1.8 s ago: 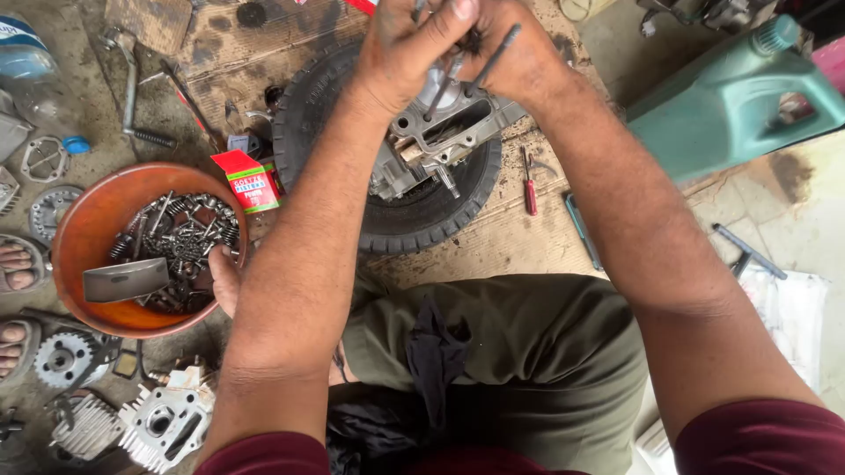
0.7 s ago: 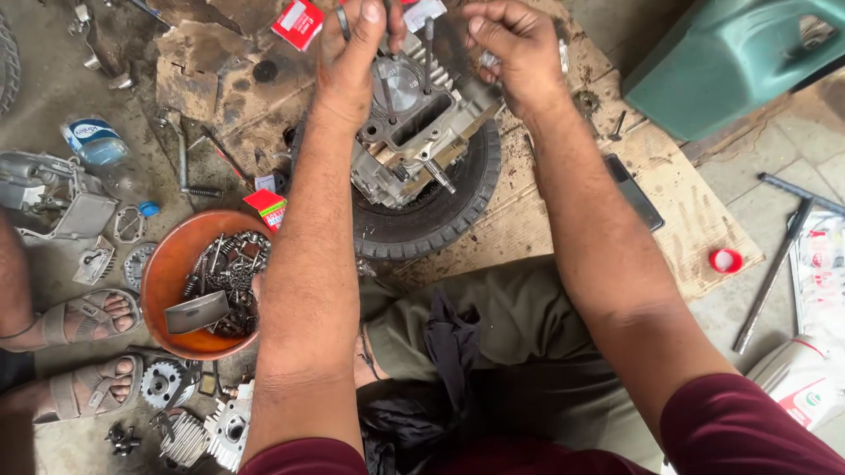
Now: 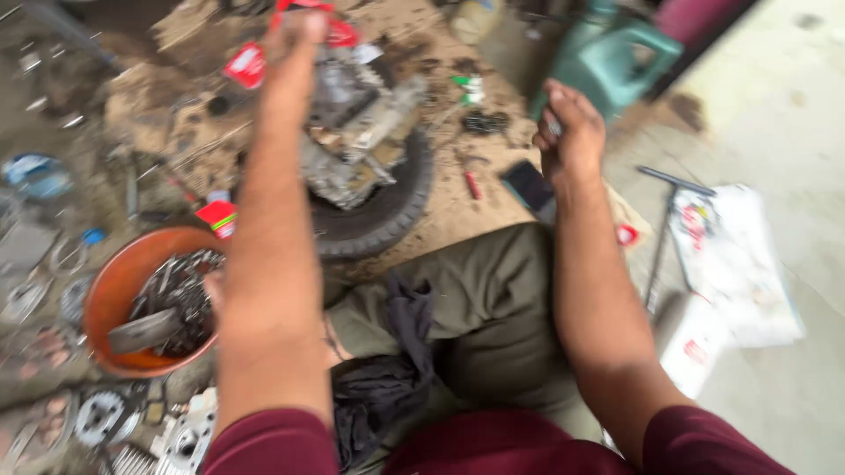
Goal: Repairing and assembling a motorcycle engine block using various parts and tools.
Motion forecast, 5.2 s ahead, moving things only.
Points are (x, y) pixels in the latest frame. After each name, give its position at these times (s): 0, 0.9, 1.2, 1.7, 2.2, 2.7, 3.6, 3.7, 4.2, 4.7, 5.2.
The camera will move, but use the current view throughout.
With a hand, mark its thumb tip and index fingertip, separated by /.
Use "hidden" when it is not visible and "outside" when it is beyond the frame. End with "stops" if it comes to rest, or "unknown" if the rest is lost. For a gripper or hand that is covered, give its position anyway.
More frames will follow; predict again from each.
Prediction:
pliers with pink-red handles: hidden (784, 443) (784, 443) (627, 406) (655, 202) (494, 185) (341, 76) (340, 81) (357, 72) (351, 72) (350, 84)
small clear plastic pouch: (552, 124) (609, 262) (621, 290) stops
left hand: (314, 23)/(317, 25) (330, 442)/(328, 410) (353, 440)/(345, 410) (422, 396)/(406, 356) (429, 316)/(420, 274) (405, 296)/(402, 282) (282, 127)/(297, 106) (283, 124)/(297, 110) (300, 125)/(312, 107) (294, 123)/(310, 74) (280, 121)/(311, 91)
right hand: (557, 92)/(550, 87) (595, 291)/(598, 290) (631, 321)/(640, 312) (598, 447)/(622, 404) (617, 286)/(595, 271) (483, 238)/(442, 254) (519, 247)/(489, 252) (521, 246)/(491, 251) (521, 244)/(492, 249) (521, 245)/(491, 248) (542, 251)/(511, 248)

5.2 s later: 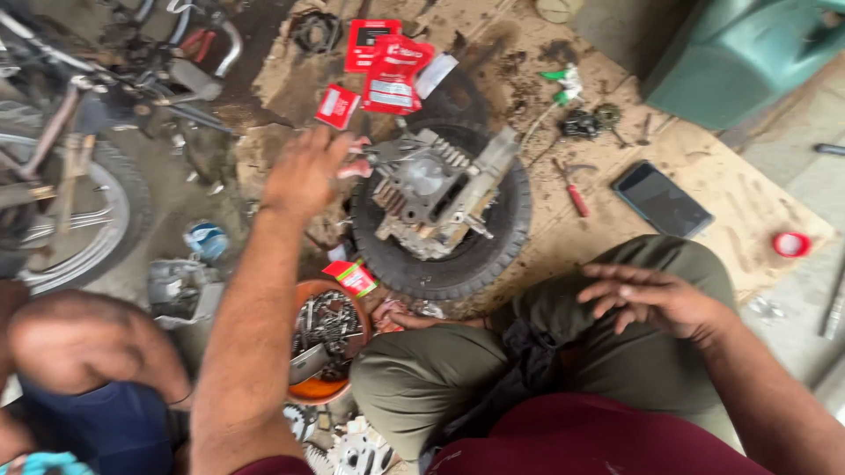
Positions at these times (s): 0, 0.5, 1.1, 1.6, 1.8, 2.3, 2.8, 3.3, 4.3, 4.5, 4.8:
pliers with pink-red handles: (359, 154) (347, 143) (354, 160) (356, 153) (362, 148) (363, 141) (364, 139) (365, 142) (340, 107) (333, 110) (329, 110)
T-handle socket wrench: (834, 310) (834, 310) outside (449, 128) (432, 147) (441, 151) (445, 141) (448, 135) (702, 97) (721, 103) (735, 110)
left hand: (321, 174)/(346, 136) (332, 163)/(334, 150) (343, 168)/(351, 135) (347, 159)/(357, 127) (349, 152)/(360, 117) (351, 143)/(360, 114) (352, 144)/(360, 111) (363, 145)/(363, 96) (320, 134)/(325, 65) (294, 131)/(306, 47) (306, 146)/(326, 65)
right hand: (616, 288)/(583, 274) (830, 295)/outside outside (599, 241)/(580, 226) (576, 241)/(563, 220) (579, 237)/(575, 204) (581, 237)/(575, 206) (588, 242)/(577, 210) (762, 241)/(749, 211) (768, 240)/(754, 217) (766, 237)/(754, 217)

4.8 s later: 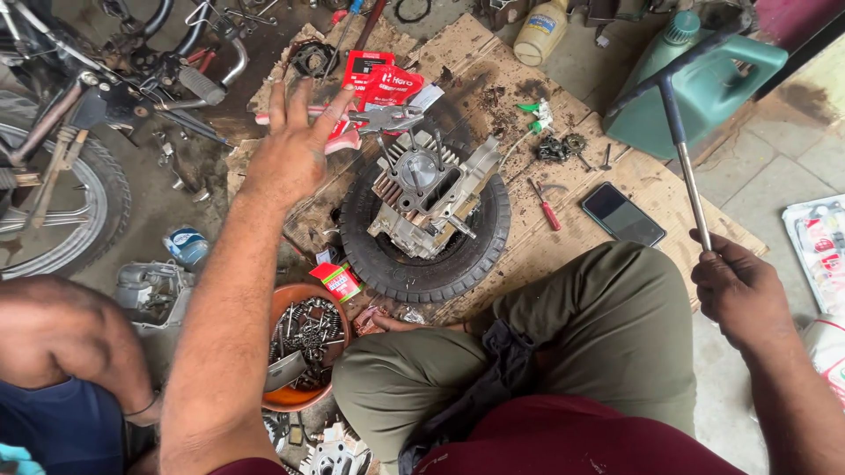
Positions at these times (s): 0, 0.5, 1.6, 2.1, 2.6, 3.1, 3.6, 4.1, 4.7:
pliers with pink-red handles: (357, 123) (332, 211) (389, 393) (371, 415) stops
T-handle socket wrench: (681, 148) (793, 197) (735, 289) (696, 287) stops
small clear plastic pouch: hidden (687, 322) (687, 322) (687, 322) (514, 339) (449, 350) (451, 351) (458, 355) (521, 266)
left hand: (314, 161)/(348, 88) (284, 244)/(272, 226) (354, 440)/(320, 410) (315, 458)/(292, 423) (482, 365)/(477, 327) (451, 360)/(444, 358) (453, 365)/(441, 354) (459, 365)/(455, 346) (393, 347)/(396, 335)
right hand: (704, 254)/(692, 240) (749, 308)/(744, 295) (708, 360)/(721, 344) (699, 321)/(694, 317) (523, 342)/(509, 310) (464, 361)/(449, 343) (468, 354)/(464, 348) (467, 362)/(464, 351) (519, 262)/(512, 250)

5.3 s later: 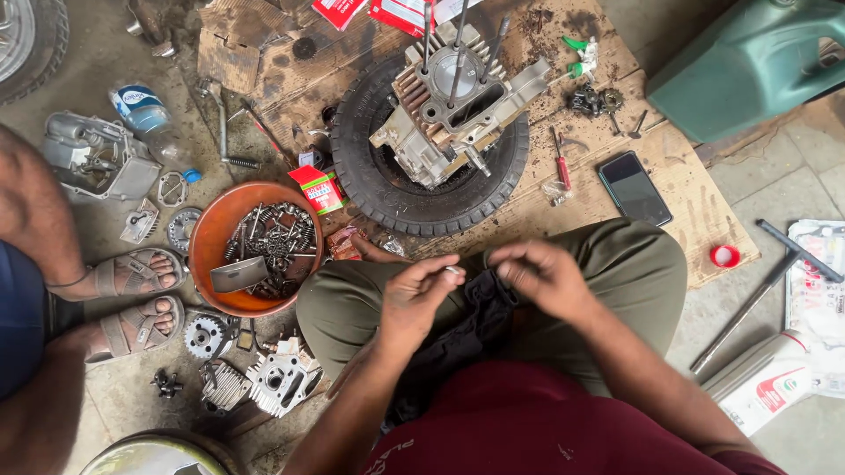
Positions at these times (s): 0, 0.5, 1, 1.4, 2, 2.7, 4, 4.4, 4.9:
small metal dowel sleeve: (453, 272) (477, 278) (484, 269) (502, 204) hidden hidden hidden hidden hidden
left hand: (452, 277)/(455, 259) (477, 287)/(471, 274) (489, 282)/(477, 264) (466, 234)/(461, 211) (453, 95)/(455, 76) (434, 77)/(439, 60) (458, 73)/(467, 50) (468, 99)/(463, 89) (479, 110)/(467, 93)
right hand: (505, 266)/(498, 255) (484, 287)/(480, 269) (495, 273)/(487, 261) (508, 207)/(507, 197) (475, 65)/(470, 48) (491, 75)/(502, 57) (477, 119)/(482, 85) (542, 189)/(541, 170) (522, 239)/(519, 221)

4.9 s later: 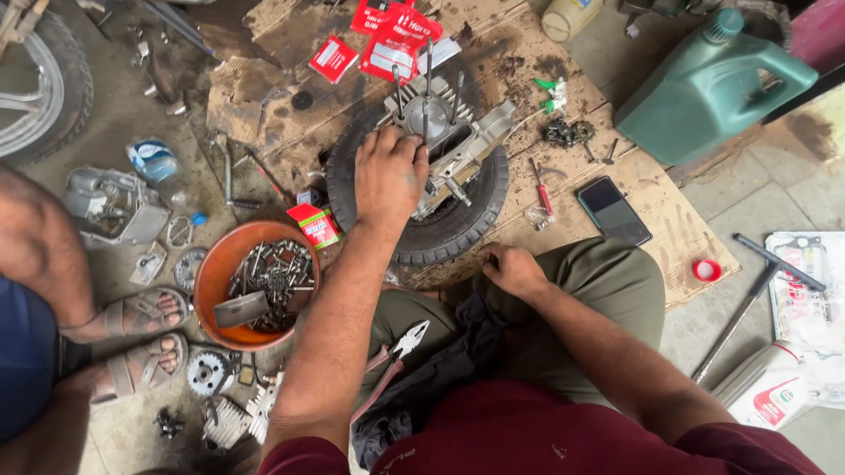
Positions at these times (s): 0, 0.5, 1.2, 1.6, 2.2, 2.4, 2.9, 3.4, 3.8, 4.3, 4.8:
pliers with pink-red handles: (393, 356) (419, 346) (641, 292) (682, 382) (694, 358) stops
large red and clear Hero parts packet: (399, 45) (399, 45) (399, 45) (399, 45) (399, 45) (399, 45) (399, 45) (399, 45) (399, 45) (399, 45) outside
left hand: (427, 154)/(417, 141) (399, 314)/(386, 289) (392, 344)/(381, 319) (401, 345)/(385, 321) (381, 348)/(366, 321) (364, 343)/(334, 321) (345, 319)/(321, 306) unknown
right hand: (487, 268)/(484, 251) (438, 350)/(423, 325) (640, 322)/(654, 308) (655, 398)/(655, 409) (609, 373)/(608, 382) (675, 369)/(672, 384) (601, 273)/(625, 267) (593, 245)/(603, 231) (583, 133)/(583, 131) (498, 16)/(488, 17) outside

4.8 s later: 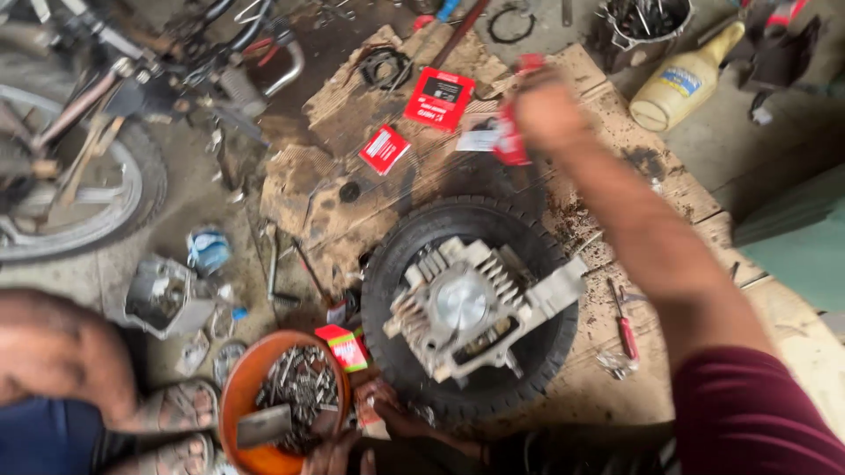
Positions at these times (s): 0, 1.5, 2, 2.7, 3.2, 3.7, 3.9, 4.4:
large red and clear Hero parts packet: (516, 116) (671, 404) (708, 402) outside outside outside outside outside
right hand: (520, 112)/(527, 107) (733, 416)/(722, 397) (741, 398)/(728, 386) outside outside outside outside outside/(524, 446)

